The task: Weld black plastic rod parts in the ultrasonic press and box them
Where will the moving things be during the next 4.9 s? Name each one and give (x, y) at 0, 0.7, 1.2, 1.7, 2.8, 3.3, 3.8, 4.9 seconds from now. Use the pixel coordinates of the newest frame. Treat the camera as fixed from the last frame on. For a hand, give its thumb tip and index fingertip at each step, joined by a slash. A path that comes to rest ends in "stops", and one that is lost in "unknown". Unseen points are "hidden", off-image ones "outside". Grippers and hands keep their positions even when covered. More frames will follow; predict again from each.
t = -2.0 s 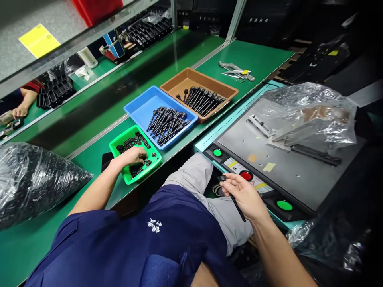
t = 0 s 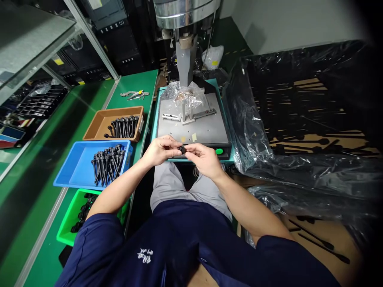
black plastic rod: (189, 152) (192, 153) (195, 150) (200, 136) (184, 102) (184, 102) (183, 108) (183, 108)
clear plastic film: (184, 100) (184, 100) (184, 100) (184, 100) (173, 89) (173, 89) (178, 97) (178, 97)
left hand: (184, 154)/(183, 146) (185, 154)/(182, 148) (188, 152)/(186, 146) (188, 113)/(182, 117) (178, 89)/(178, 90) (177, 91)/(176, 91) (181, 111)/(178, 113) (177, 131)/(176, 139)
right hand: (185, 153)/(182, 148) (188, 153)/(183, 150) (190, 150)/(186, 148) (194, 126)/(194, 126) (180, 95)/(184, 92) (179, 94)/(182, 90) (210, 122)/(213, 120) (206, 149)/(212, 154)

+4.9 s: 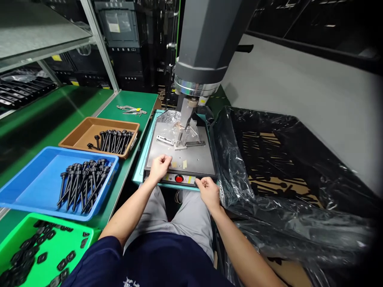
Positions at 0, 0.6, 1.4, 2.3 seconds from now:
black plastic rod: (180, 136) (181, 134) (183, 132) (179, 164)
left hand: (171, 156)/(169, 163) (181, 132)/(178, 137) (180, 129)/(177, 132) (181, 169)/(179, 166)
right hand: (197, 179)/(201, 185) (184, 156)/(183, 154) (183, 125)/(183, 124) (187, 145)/(188, 146)

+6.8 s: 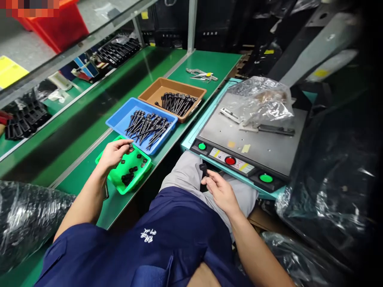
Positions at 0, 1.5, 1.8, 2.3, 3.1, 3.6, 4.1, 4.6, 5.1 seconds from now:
black plastic rod: (209, 179) (260, 178) (261, 158) (267, 107) (264, 105) (264, 108) hidden hidden hidden
small black plastic cap: (130, 146) (274, 156) hidden hidden hidden hidden hidden hidden hidden
clear plastic film: (263, 102) (263, 102) (263, 102) (264, 84) (263, 81) (265, 91) (268, 98) stops
left hand: (134, 147)/(136, 142) (273, 161)/(281, 153) (254, 117)/(248, 117) (278, 76)/(283, 74) (265, 79)/(271, 76) (262, 91)/(263, 91) (217, 130)/(213, 137) (210, 141)/(205, 147) (238, 124)/(231, 133)
right hand: (205, 178)/(202, 172) (272, 159)/(267, 151) (274, 140)/(274, 142) (278, 99)/(283, 93) (276, 87)/(274, 93) (277, 99)/(282, 97) (270, 171)/(271, 173) (266, 175)/(264, 180) (263, 168)/(261, 171)

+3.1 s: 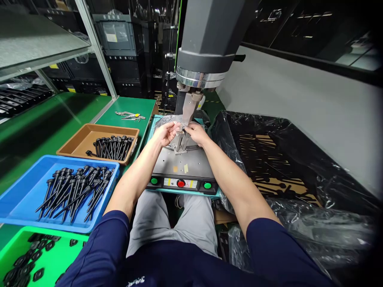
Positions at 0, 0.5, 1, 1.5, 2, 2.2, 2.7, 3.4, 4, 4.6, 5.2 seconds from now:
black plastic rod: (181, 138) (183, 139) hidden hidden hidden hidden hidden (185, 138) (195, 156) (193, 166) (181, 182)
clear plastic film: (174, 124) (178, 130) (181, 134) (181, 134) (181, 134) (181, 134) (181, 134) (177, 130) (178, 134) stops
left hand: (174, 123)/(176, 121) (176, 131)/(176, 130) (160, 166)/(160, 172) (159, 177)/(157, 184) (172, 158)/(171, 165) (174, 144)/(173, 146) (181, 137)/(178, 140) (182, 133)/(177, 137) (176, 145)/(173, 145) (195, 172)/(191, 173) (192, 187)/(186, 183)
right hand: (182, 127)/(183, 129) (186, 133)/(188, 130) (207, 182)/(208, 183) (207, 187)/(207, 190) (202, 185)/(202, 187) (197, 171)/(195, 169) (189, 146)/(189, 140) (184, 131)/(183, 128) (196, 153)/(199, 148) (193, 167)/(194, 157) (189, 167)/(188, 158)

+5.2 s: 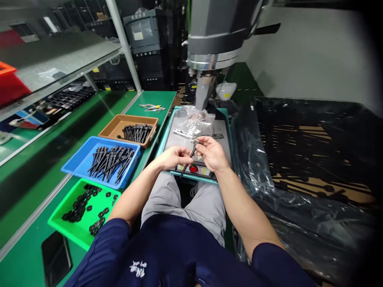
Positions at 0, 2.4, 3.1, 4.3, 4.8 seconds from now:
black plastic rod: hidden outside (225, 182) (214, 171) (206, 147)
small black plastic cap: hidden (155, 147) (221, 167) (212, 153) hidden
left hand: (198, 162)/(194, 160) (157, 149)/(153, 147) (219, 173)/(220, 166) (213, 165)/(214, 150) (198, 123)/(195, 126)
right hand: (196, 145)/(199, 139) outside (224, 181)/(215, 181) (212, 156)/(209, 151) (199, 137)/(200, 136)

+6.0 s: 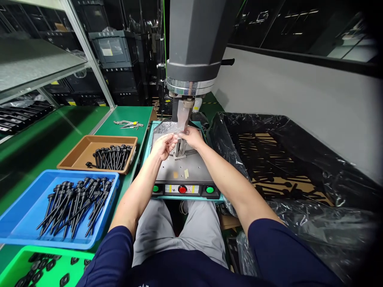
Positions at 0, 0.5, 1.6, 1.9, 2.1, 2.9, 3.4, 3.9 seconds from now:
black plastic rod: (180, 144) (181, 146) hidden hidden hidden (184, 144) (181, 155) (185, 173)
clear plastic film: (171, 132) (175, 139) (175, 139) (175, 139) (175, 139) (171, 139) (167, 139) (173, 143)
left hand: (172, 135)/(172, 135) (175, 147)/(173, 148) (170, 174)/(170, 185) (172, 153)/(170, 155) (176, 148)/(174, 150) (177, 146)/(176, 148) (175, 145)/(174, 148) (187, 180)/(186, 179)
right hand: (177, 134)/(180, 133) (199, 160)/(200, 158) (204, 193)/(207, 198) (197, 183)/(197, 186) (189, 170)/(187, 168) (186, 142)/(188, 134) (185, 140)/(187, 141) (191, 163)/(189, 157)

